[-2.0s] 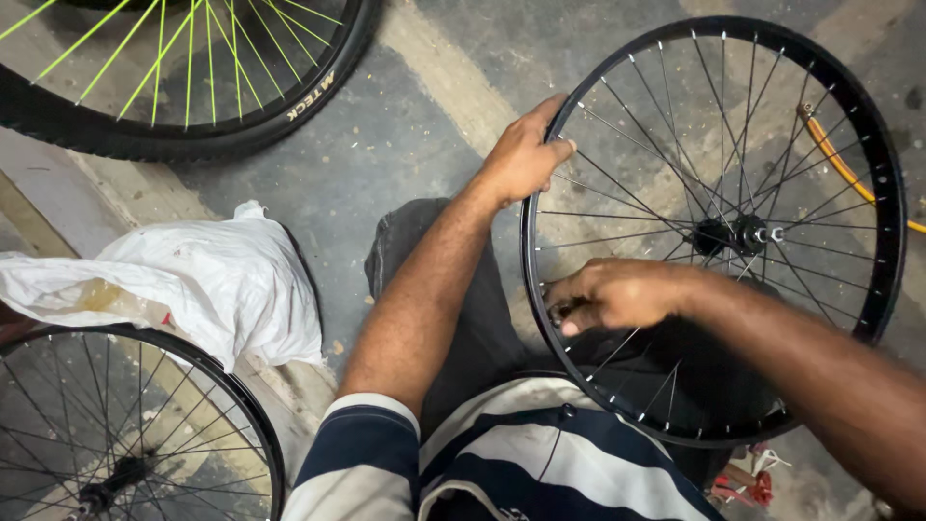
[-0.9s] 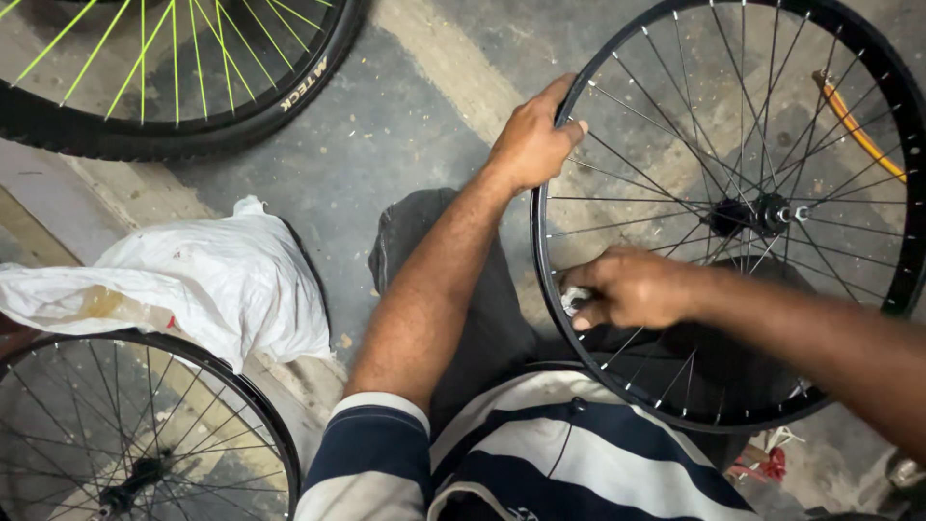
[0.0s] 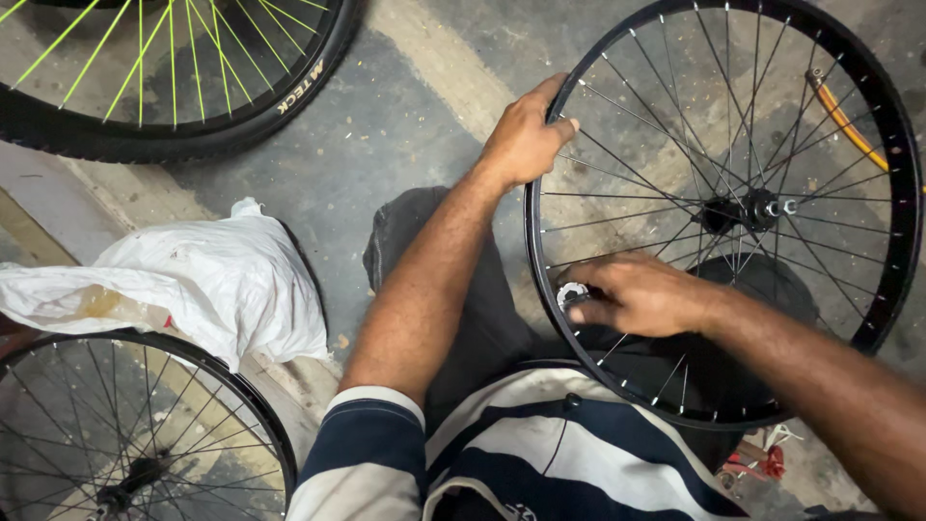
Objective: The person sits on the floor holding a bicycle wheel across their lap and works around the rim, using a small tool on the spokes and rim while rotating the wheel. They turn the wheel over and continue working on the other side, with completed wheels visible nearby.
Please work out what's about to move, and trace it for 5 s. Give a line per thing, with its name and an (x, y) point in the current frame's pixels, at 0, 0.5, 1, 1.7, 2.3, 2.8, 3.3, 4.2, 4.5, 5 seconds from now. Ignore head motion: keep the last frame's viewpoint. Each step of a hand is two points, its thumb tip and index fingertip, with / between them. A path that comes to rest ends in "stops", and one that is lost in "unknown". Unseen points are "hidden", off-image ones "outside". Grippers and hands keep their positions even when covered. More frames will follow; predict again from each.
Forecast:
black spoked bicycle wheel without tire: (722, 211) (724, 207) (720, 213) (721, 221) (727, 219) (720, 223) (718, 223) (718, 226) (718, 238) (707, 239)
small round metal spoke wrench: (573, 297) (589, 292) (575, 300) (569, 302) (604, 270) (564, 251) (557, 257) (547, 267) (555, 260) (567, 282)
left hand: (572, 124)/(562, 75) (574, 124)/(562, 71) (569, 129)/(561, 83) (567, 128)/(563, 87) (550, 229)/(515, 177) (562, 129)/(566, 73) (562, 129)/(570, 74) (559, 130)/(565, 77) (558, 132)/(567, 79) (559, 130)/(545, 98)
right hand: (576, 316)/(567, 285) (589, 304)/(587, 285) (583, 331)/(562, 279) (576, 325)/(568, 296) (608, 284)/(606, 262) (567, 275)/(567, 255) (551, 277)/(555, 265) (555, 279)/(564, 261) (552, 294)/(534, 264) (560, 276)/(560, 277)

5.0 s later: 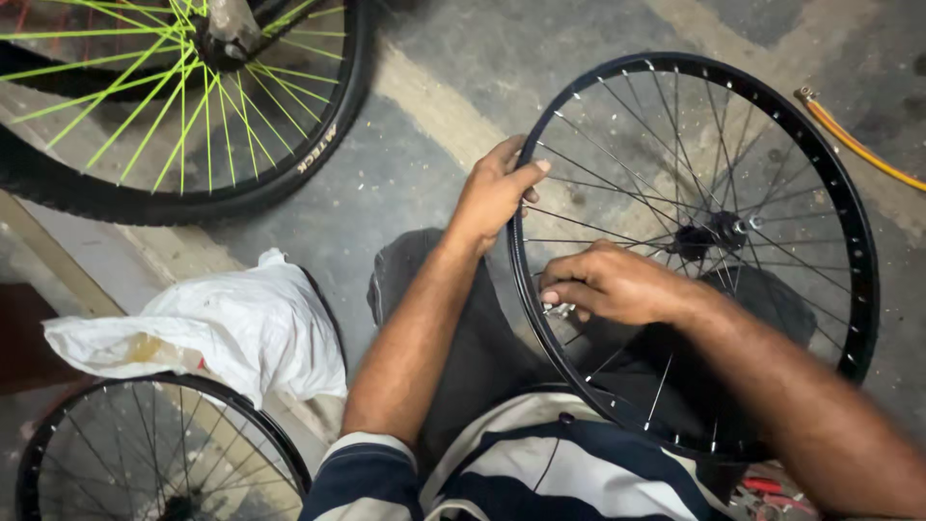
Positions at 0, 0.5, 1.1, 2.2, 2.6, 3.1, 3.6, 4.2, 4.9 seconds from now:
black spoked bicycle wheel without tire: (694, 256) (707, 232) (711, 230) (706, 237) stops
small round metal spoke wrench: (558, 305) (584, 252) (544, 266) (558, 272) (551, 276) (556, 276) (550, 274) (548, 277) (557, 271)
left hand: (542, 167)/(529, 140) (546, 221)/(532, 199) (551, 175)/(551, 151) (554, 179)/(536, 147) (551, 178)/(534, 147) stops
right hand: (551, 300)/(553, 301) (591, 259)/(594, 240) (543, 266)/(542, 254) (551, 278)/(542, 263) (552, 291)/(535, 257) (557, 279)/(550, 262) (551, 265)/(544, 257) (554, 288)/(561, 270) (552, 297)/(545, 257)

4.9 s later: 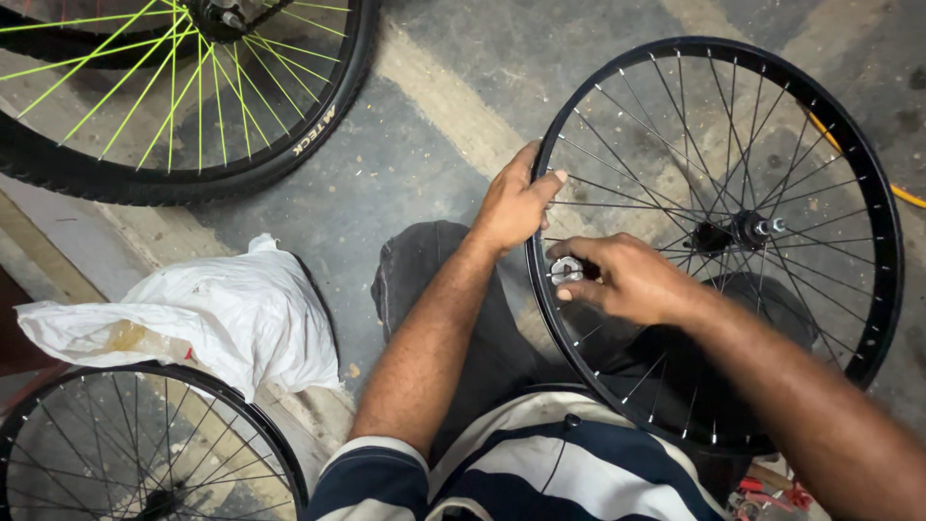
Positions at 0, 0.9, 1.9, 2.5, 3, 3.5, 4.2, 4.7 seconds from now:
small round metal spoke wrench: (566, 271) (555, 276) (547, 282) (556, 274) (564, 271) (565, 270) (567, 268) hidden
right hand: (560, 297)/(553, 256) (564, 293)/(567, 269) (560, 288)/(572, 275) (565, 294)/(572, 264) (570, 282)/(568, 261) (561, 279)/(563, 268) (565, 287)/(560, 253) (563, 279)/(567, 272)

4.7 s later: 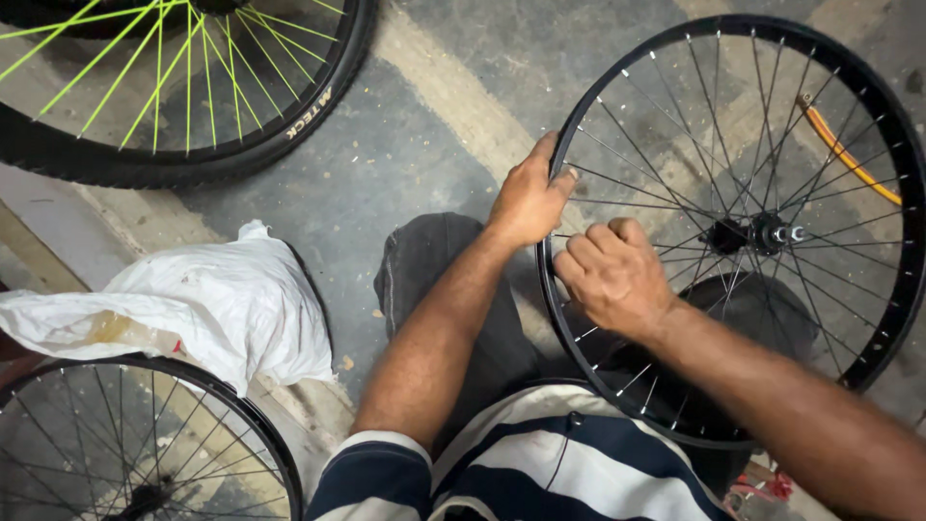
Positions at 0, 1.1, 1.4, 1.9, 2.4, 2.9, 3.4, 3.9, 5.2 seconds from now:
black spoked bicycle wheel without tire: (734, 233) (725, 241) (727, 242) (725, 238) (734, 235) (730, 243) (730, 240) (728, 243) (727, 255)
small round metal spoke wrench: hidden (574, 268) (572, 270) (583, 264) (560, 270) (575, 268) (564, 270) (611, 250) (570, 221)
left hand: (570, 171)/(555, 130) (572, 173)/(553, 134) (566, 176)/(552, 140) (571, 172)/(560, 143) (573, 169)/(554, 127) (575, 172)/(556, 132) (565, 174)/(555, 139) (570, 170)/(557, 141) (585, 162)/(573, 121)
right hand: (569, 275)/(573, 268) (566, 290)/(565, 250) (571, 294)/(582, 263) (585, 278)/(582, 258) (565, 286)/(579, 266) (578, 272)/(569, 253) (567, 285)/(579, 263) (610, 268)/(612, 247) (579, 223)/(570, 213)

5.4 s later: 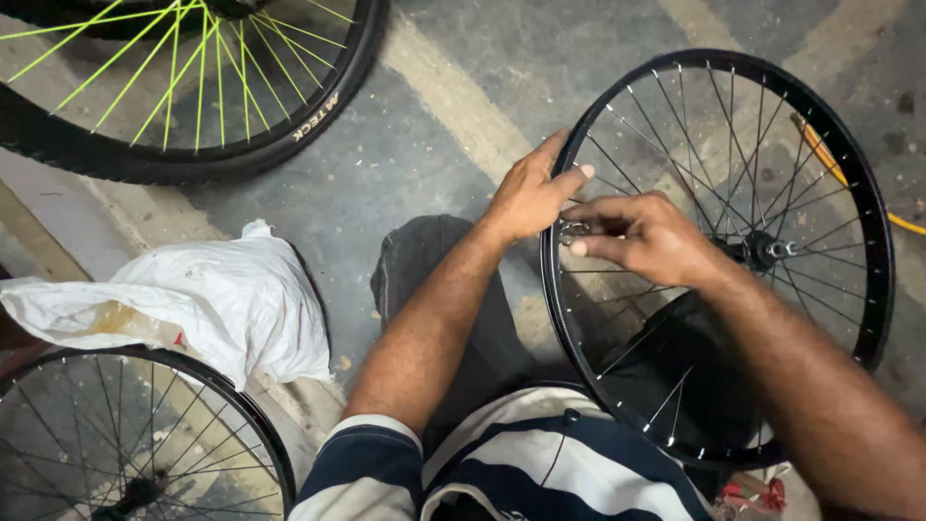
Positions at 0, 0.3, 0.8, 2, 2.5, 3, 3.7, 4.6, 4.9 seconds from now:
black spoked bicycle wheel without tire: (718, 258) (717, 259) (719, 253) (715, 271) (711, 287) (730, 276) stops
small round metal spoke wrench: (574, 232) (568, 236) (556, 243) (565, 232) (551, 242) (553, 239) (570, 239) stops
left hand: (587, 169)/(566, 131) (586, 157)/(574, 134) (582, 161)/(566, 131) (581, 165)/(562, 130) (569, 170)/(553, 137) (572, 170)/(554, 135) (575, 170)/(555, 138) (564, 161)/(555, 144) (567, 159)/(558, 143)
right hand: (579, 252)/(574, 220) (575, 252)/(575, 242) (562, 256)/(574, 237) (570, 252)/(570, 229) (546, 270)/(561, 252) (549, 260)/(553, 266) (569, 256)/(574, 237) (559, 251)/(564, 244) (564, 252)/(570, 238)

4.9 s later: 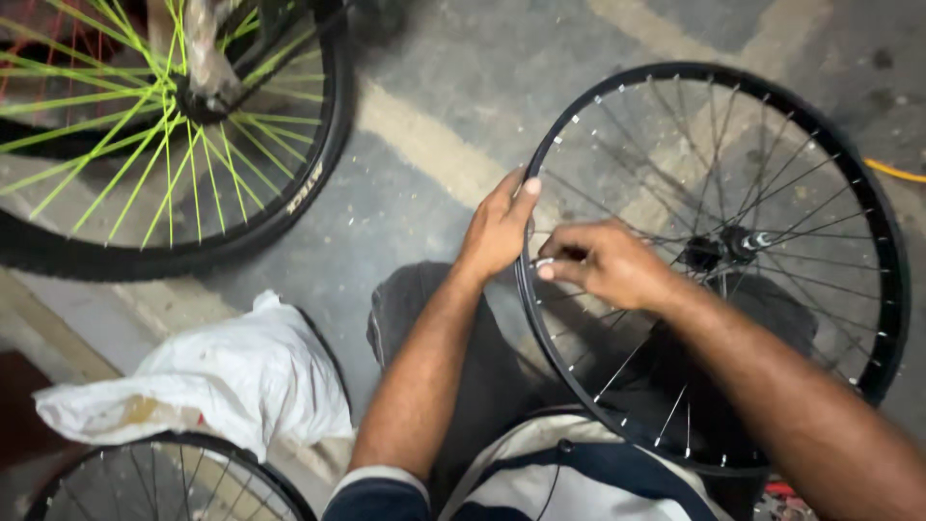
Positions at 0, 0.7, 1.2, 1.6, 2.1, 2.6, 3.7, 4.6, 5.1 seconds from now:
black spoked bicycle wheel without tire: (712, 268) (714, 251) (702, 255) (706, 250) (702, 256) (706, 265) (686, 261) (694, 276) (696, 266)
small round metal spoke wrench: (543, 263) (562, 330) (557, 330) (560, 333) (564, 326) (558, 327) hidden hidden (533, 285)
left hand: (532, 186)/(525, 172) (540, 181)/(537, 164) (529, 179)/(521, 159) (534, 180)/(525, 161) (535, 178)/(529, 160) (534, 184)/(528, 164) (533, 148)/(527, 135) (523, 161)/(530, 155) (527, 162)/(528, 152)
right hand: (544, 276)/(549, 260) (564, 330)/(554, 317) (567, 348)/(542, 315) (552, 330)/(546, 320) (563, 353)/(562, 323) (571, 343)/(547, 312) (530, 293)/(517, 287) (535, 303)/(534, 289) (536, 313)/(532, 282)

